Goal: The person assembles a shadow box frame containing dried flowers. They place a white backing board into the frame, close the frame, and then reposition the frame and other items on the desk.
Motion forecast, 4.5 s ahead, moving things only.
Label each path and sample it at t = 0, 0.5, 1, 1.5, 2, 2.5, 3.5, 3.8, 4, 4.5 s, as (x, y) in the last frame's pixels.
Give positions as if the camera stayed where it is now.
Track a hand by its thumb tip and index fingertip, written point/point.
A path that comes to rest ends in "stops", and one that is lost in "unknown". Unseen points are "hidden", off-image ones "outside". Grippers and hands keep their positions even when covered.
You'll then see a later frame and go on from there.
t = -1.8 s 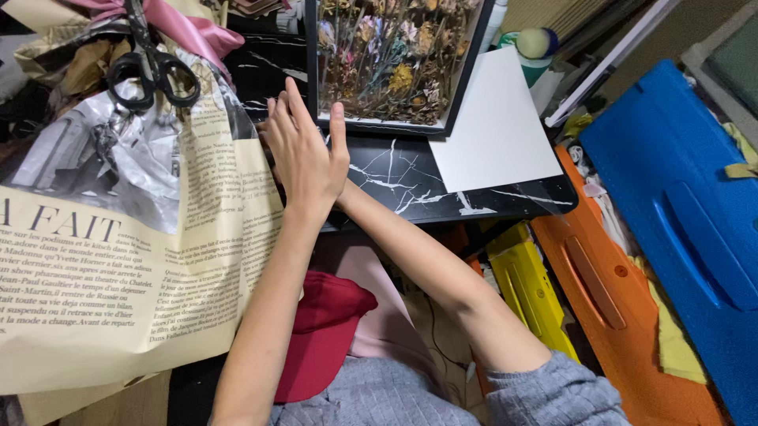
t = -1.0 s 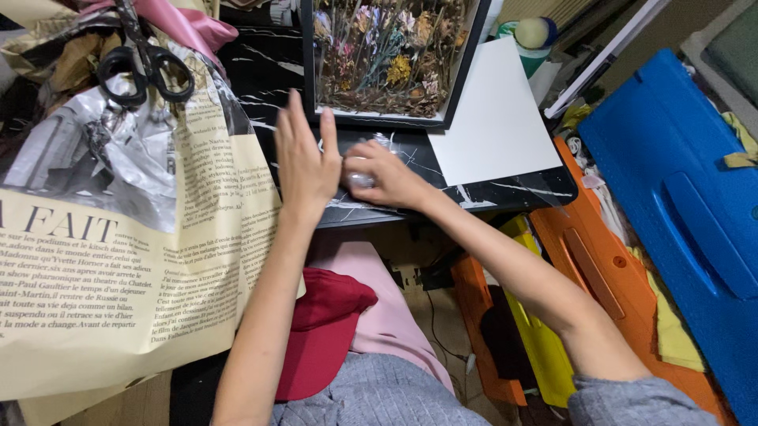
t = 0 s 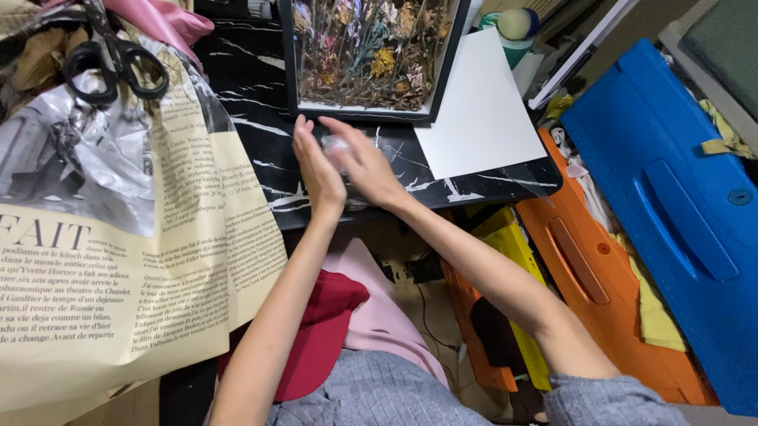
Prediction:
crumpled clear plastic film: (335, 148) (344, 157) (327, 141) (318, 154) (329, 121) (351, 87) outside outside (14, 92) (41, 101)
bouquet in newsprint wrapping with pink ribbon: (97, 175) (97, 175) (97, 175) (97, 175) (97, 175) (97, 175) (66, 205) (92, 192) (96, 191) (100, 190)
left hand: (303, 136)/(302, 118) (325, 137)/(308, 115) (319, 143)/(300, 119) (308, 152)/(286, 130) (300, 129)/(275, 112) (297, 132)/(279, 108) (175, 136)/(134, 152) (245, 130)/(227, 102) (242, 92)/(217, 56) (229, 50)/(210, 35)
right hand: (338, 154)/(328, 117) (344, 186)/(340, 99) (328, 179)/(329, 118) (327, 173)/(314, 137) (325, 140)/(319, 109) (337, 95)/(332, 85) outside (50, 90)/(43, 78) (95, 113)/(77, 88) (27, 142)/(2, 100)

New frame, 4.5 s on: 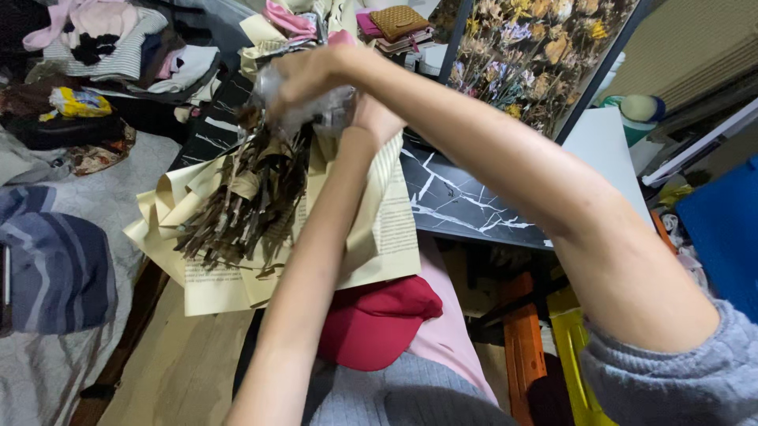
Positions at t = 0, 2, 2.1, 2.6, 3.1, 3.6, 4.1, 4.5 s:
crumpled clear plastic film: (296, 97) (472, 111) (486, 140) (470, 192) (465, 191) (455, 187) (453, 191) (449, 193)
right hand: (283, 118)/(274, 92) (511, 55)/(500, 56) (521, 85)/(519, 78) (453, 218)/(476, 171) (443, 215)/(440, 177) (437, 210)/(453, 168) (435, 209)/(440, 180) (448, 197)/(440, 176)

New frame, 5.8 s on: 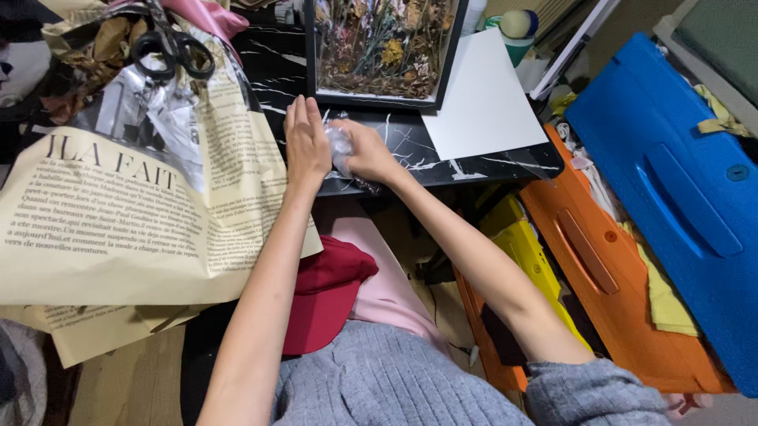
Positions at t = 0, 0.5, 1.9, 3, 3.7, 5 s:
crumpled clear plastic film: (340, 148) (332, 133) (380, 92) (388, 87) outside (167, 36)
bouquet in newsprint wrapping with pink ribbon: (144, 151) (144, 151) (144, 151) (144, 151) (144, 151) (191, 140)
left hand: (310, 102)/(300, 97) (310, 102)/(303, 98) (382, 168)/(361, 138) (321, 127)/(329, 125) outside (111, 37)/(128, 36)
right hand: (339, 156)/(329, 124) (335, 142)/(327, 119) (368, 59)/(360, 68) (375, 57)/(376, 74) outside outside/(123, 22)

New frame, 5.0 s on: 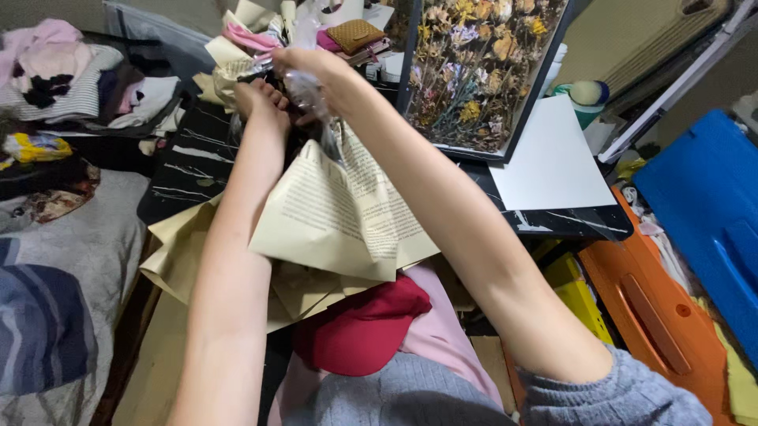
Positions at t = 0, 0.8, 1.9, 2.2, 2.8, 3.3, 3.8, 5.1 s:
crumpled clear plastic film: (304, 85) (311, 63) (288, 37) (283, 40) (266, 17) (260, 50) (254, 54) (256, 78)
bouquet in newsprint wrapping with pink ribbon: (310, 166) (309, 151) (303, 147) (306, 145) (301, 152) (301, 152) (301, 152) (290, 153)
left hand: (247, 81)/(260, 82) (266, 42)/(282, 55) (268, 52)/(262, 43) (266, 17)/(278, 43) outside/(287, 16) (247, 22)/(265, 25) (236, 40)/(247, 44) (227, 74)/(215, 72)
right hand: (273, 47)/(276, 73) (290, 44)/(294, 57) (279, 0)/(300, 28) outside/(298, 27) (256, 25)/(264, 29) (260, 76)/outside (253, 57)/(242, 31) (258, 72)/(254, 60)

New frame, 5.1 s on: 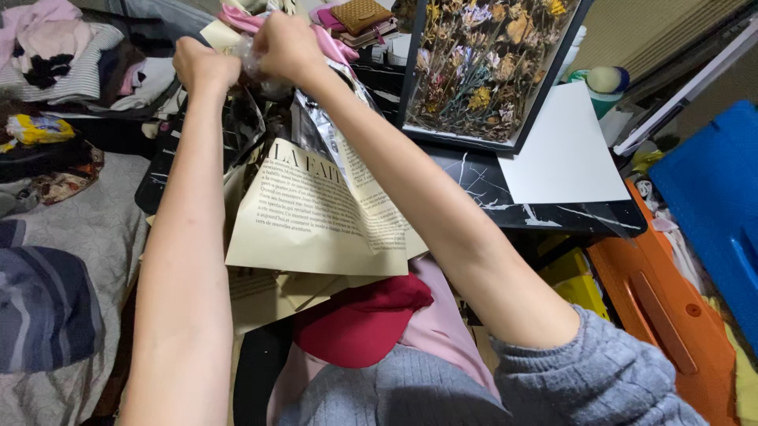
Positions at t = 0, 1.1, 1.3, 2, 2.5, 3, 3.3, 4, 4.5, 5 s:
crumpled clear plastic film: (261, 69) (267, 89) (267, 83) (256, 75) (250, 78) stops
bouquet in newsprint wrapping with pink ribbon: (296, 148) (296, 154) (298, 157) (278, 154) (281, 157) (290, 157) (273, 153) (249, 155) (241, 158) (241, 158)
black scissors: (317, 61) (317, 61) (317, 61) (317, 61) (317, 61) (326, 74) (318, 74) (297, 79) (286, 76) (286, 76)
left hand: (231, 64)/(219, 62) (243, 63)/(230, 58) (239, 65)/(224, 59) (234, 60)/(227, 61) (248, 65)/(235, 65) (263, 68)/(237, 94) (261, 66)/(248, 98) (252, 63)/(231, 114) (333, 25)/(316, 56) (413, 21)/(398, 20)
right hand: (263, 62)/(259, 49) (266, 86)/(255, 69) (276, 71)/(268, 60) (265, 90)/(261, 82) (291, 75)/(285, 56) (348, 120)/(372, 96) (324, 127)/(349, 105) (295, 135)/(335, 118) (403, 102)/(399, 119) (615, 120)/(616, 119)

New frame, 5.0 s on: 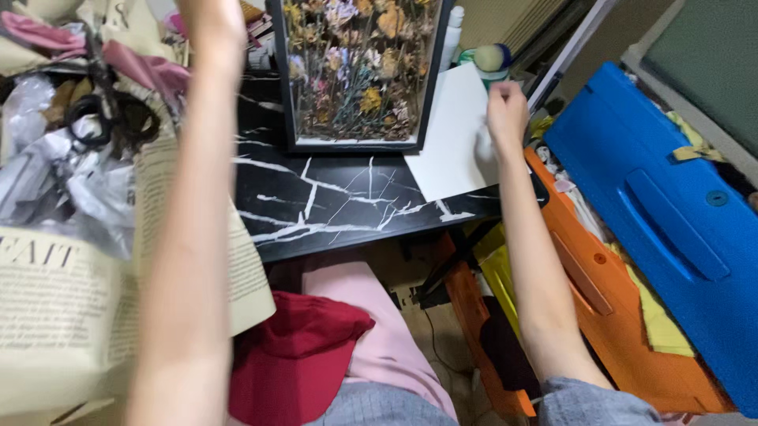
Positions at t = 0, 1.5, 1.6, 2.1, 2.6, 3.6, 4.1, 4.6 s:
black shadow box frame with dried flowers: (359, 57) (325, 18) (323, 15) (317, 21) (316, 13) (313, 11) (311, 18) (301, 18)
white backing board: (456, 135) (456, 135) (456, 135) (456, 135) (456, 135) (451, 132) (508, 54) (438, 26)
left hand: (247, 13)/(235, 13) (229, 43)/(263, 60) (227, 41)/(261, 52) (228, 53)/(256, 62) (239, 52)/(239, 47) (247, 48)/(238, 32) (245, 51)/(244, 48) (246, 53)/(247, 57)
right hand: (495, 90)/(496, 87) (412, 43)/(393, 41) (409, 40)/(393, 39) (403, 46)/(396, 47) (398, 49)/(405, 29) (488, 93)/(496, 77) (582, 27)/(589, 2) (497, 41)/(505, 22)

